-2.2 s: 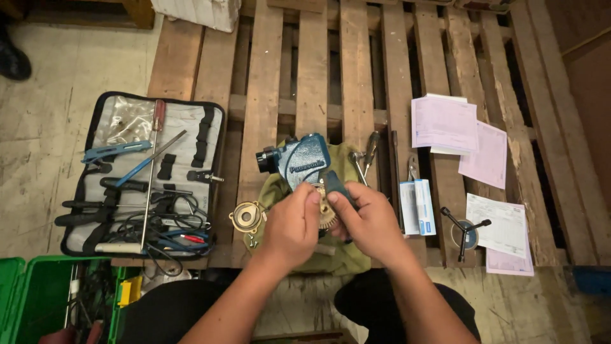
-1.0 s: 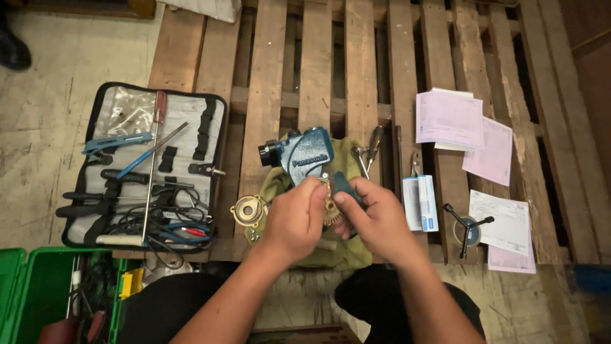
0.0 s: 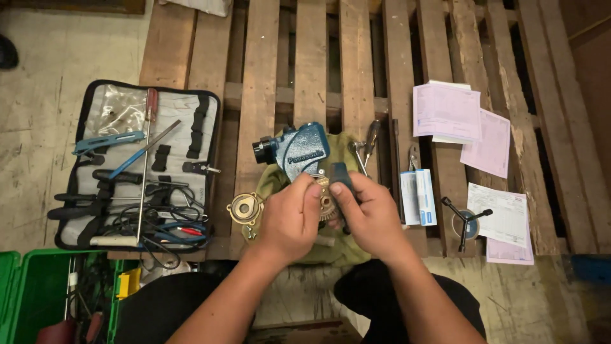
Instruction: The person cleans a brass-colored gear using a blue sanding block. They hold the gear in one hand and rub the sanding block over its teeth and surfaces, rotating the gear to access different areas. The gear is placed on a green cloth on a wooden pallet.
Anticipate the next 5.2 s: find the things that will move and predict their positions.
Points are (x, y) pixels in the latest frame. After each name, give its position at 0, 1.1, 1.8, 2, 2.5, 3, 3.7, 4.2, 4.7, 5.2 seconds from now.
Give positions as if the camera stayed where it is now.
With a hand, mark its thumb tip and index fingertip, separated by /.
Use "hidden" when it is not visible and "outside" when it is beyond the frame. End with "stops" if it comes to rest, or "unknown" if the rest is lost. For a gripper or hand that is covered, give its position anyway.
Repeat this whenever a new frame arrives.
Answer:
brass toothed gear: (325, 202) (329, 197) (324, 202) (322, 202) (323, 206) (328, 216) (331, 218) (327, 220) stops
blue sanding block: (341, 178) (343, 165) (336, 172) (339, 179) (337, 185) (333, 178) (340, 188) (342, 195) (336, 189) (342, 193)
left hand: (317, 187)/(317, 201) (310, 176)/(317, 200) (309, 181)/(313, 208) (306, 178)/(309, 206) (309, 183)/(309, 210) (319, 189)/(312, 214) (324, 188)/(318, 215) (319, 189)/(316, 217) (319, 191)/(315, 220) (315, 186)/(314, 216)
right hand: (335, 186)/(330, 203) (343, 173)/(341, 195) (334, 181)/(331, 176) (335, 189)/(327, 188) (331, 192)/(328, 196) (334, 192)/(333, 199) (336, 200)/(334, 204) stops

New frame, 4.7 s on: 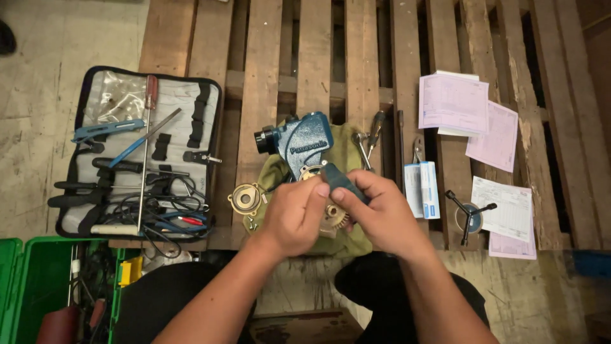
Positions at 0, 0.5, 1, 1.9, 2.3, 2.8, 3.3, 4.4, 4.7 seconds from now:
brass toothed gear: (333, 211) (329, 209) (325, 196) (325, 192) (329, 199) (329, 201) (335, 202) (332, 204) (329, 205)
blue sanding block: (340, 181) (346, 185) (362, 167) (342, 169) (342, 166) (346, 179) (339, 167) (335, 167) (332, 172)
left hand: (323, 182)/(318, 211) (319, 177)/(317, 207) (309, 174)/(311, 201) (319, 172)/(319, 192) (323, 177)/(318, 197) (320, 174)/(315, 198) (325, 178)/(321, 200) (312, 174)/(317, 204) (312, 177)/(320, 204)
right hand: (335, 193)/(333, 198) (340, 195)/(335, 199) (358, 174)/(355, 177) (336, 179)/(333, 180) (339, 178)/(335, 185) (336, 187)/(332, 193) (337, 181)/(335, 189) (333, 180)/(341, 199) (331, 184)/(336, 197)

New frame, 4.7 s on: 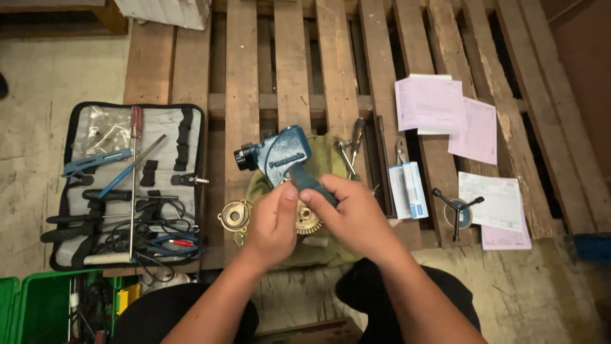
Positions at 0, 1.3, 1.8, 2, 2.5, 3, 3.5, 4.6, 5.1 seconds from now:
brass toothed gear: (306, 215) (295, 191) (303, 201) (309, 207) (303, 206) (310, 208) (311, 209) (312, 208) (293, 182)
blue sanding block: (307, 183) (290, 174) (260, 190) (251, 187) (249, 204) (249, 191) (267, 198) (276, 196) (298, 182)
left hand: (286, 190)/(298, 216) (273, 174)/(291, 199) (287, 180)/(298, 206) (293, 188)/(298, 211) (288, 182)/(292, 206) (297, 189)/(295, 211) (297, 187)/(295, 211) (295, 188)/(298, 213) (270, 173)/(288, 192)
right hand: (306, 194)/(314, 207) (334, 175)/(332, 162) (313, 188)/(308, 191) (318, 186)/(313, 197) (313, 197)/(305, 199) (315, 189)/(310, 197) (315, 187)/(315, 197) (320, 180)/(320, 192) (340, 174)/(336, 158)

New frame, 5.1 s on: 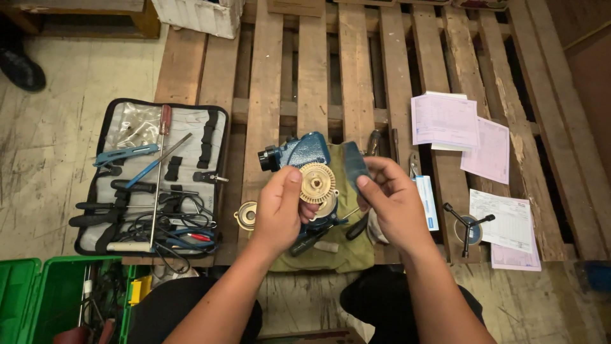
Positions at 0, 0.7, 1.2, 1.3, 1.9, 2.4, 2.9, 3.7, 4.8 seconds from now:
brass toothed gear: (315, 183) (313, 193) (285, 179) (266, 174) (266, 168) (287, 181) (302, 192) (336, 210) (319, 197)
blue sanding block: (355, 166) (351, 208) (362, 182) (372, 181) (358, 243) (364, 238) (375, 229) stops
small beige sandpaper piece: (327, 247) (327, 247) (327, 247) (327, 247) (327, 247) (327, 247) (327, 247) (360, 202) (318, 173)
left hand: (294, 173)/(309, 192) (294, 178)/(307, 186) (265, 165)/(285, 168) (245, 159)/(271, 162) (246, 155)/(261, 153) (266, 162)/(294, 161) (289, 169)/(314, 166) (326, 195)/(350, 187) (308, 186)/(323, 169)
right hand: (360, 178)/(357, 163) (366, 198)/(349, 200) (381, 180)/(377, 164) (396, 176)/(391, 166) (374, 248)/(371, 244) (338, 252)/(346, 243) (333, 259)/(336, 249) (353, 211)/(363, 195) (315, 227)/(330, 182)

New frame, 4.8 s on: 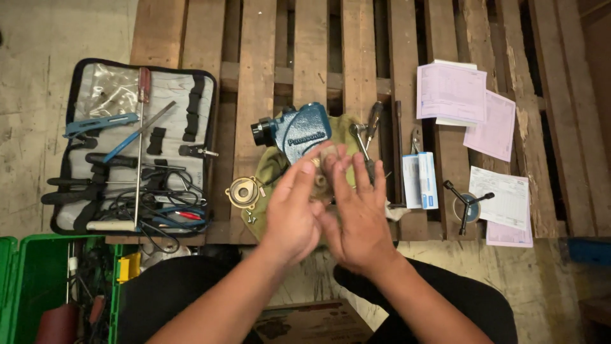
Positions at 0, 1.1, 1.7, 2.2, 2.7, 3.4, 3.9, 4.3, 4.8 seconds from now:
small beige sandpaper piece: (329, 157) hidden (338, 173) hidden hidden hidden (347, 171) (350, 173) (354, 175)
right hand: (316, 211)/(335, 162) (305, 261)/(325, 172) (304, 270)/(328, 188) (309, 263)/(329, 181) (312, 244)/(333, 161) (316, 257)/(330, 175) (314, 263)/(330, 182) (322, 231)/(339, 156) (313, 246)/(333, 170)

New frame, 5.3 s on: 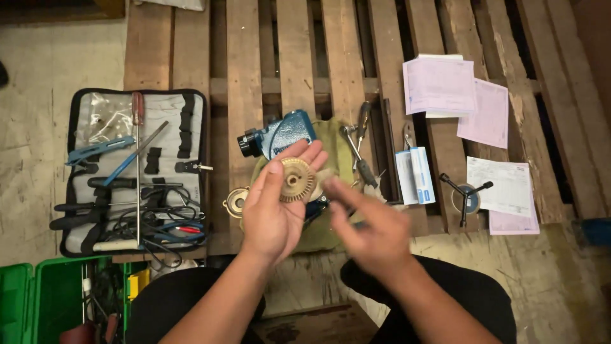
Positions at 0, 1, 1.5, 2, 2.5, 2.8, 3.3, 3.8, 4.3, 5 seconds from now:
brass toothed gear: (294, 180) (311, 191) (316, 194) (314, 197) (311, 192) (308, 186) (331, 195) (328, 189) (334, 199) (331, 202)
small beige sandpaper piece: (325, 180) (324, 198) (306, 203) (308, 211) (329, 197) (342, 189) (343, 176) (348, 180) (341, 177) (341, 187)
left hand: (277, 165)/(304, 147) (284, 168)/(327, 157) (283, 175)/(335, 162) (268, 179)/(328, 160) (282, 174)/(310, 169) (300, 180)/(314, 157) (322, 199)/(327, 167) (319, 188)/(325, 173) (323, 195)/(331, 186) (323, 198)/(331, 192)
right hand: (332, 206)/(336, 182) (331, 202)/(336, 199) (307, 204)/(346, 183) (312, 215)/(333, 176) (311, 210)/(335, 205) (343, 192)/(353, 199) (345, 184)/(350, 176) (345, 187)/(340, 179) (342, 187)/(338, 189) (341, 196)/(336, 193)

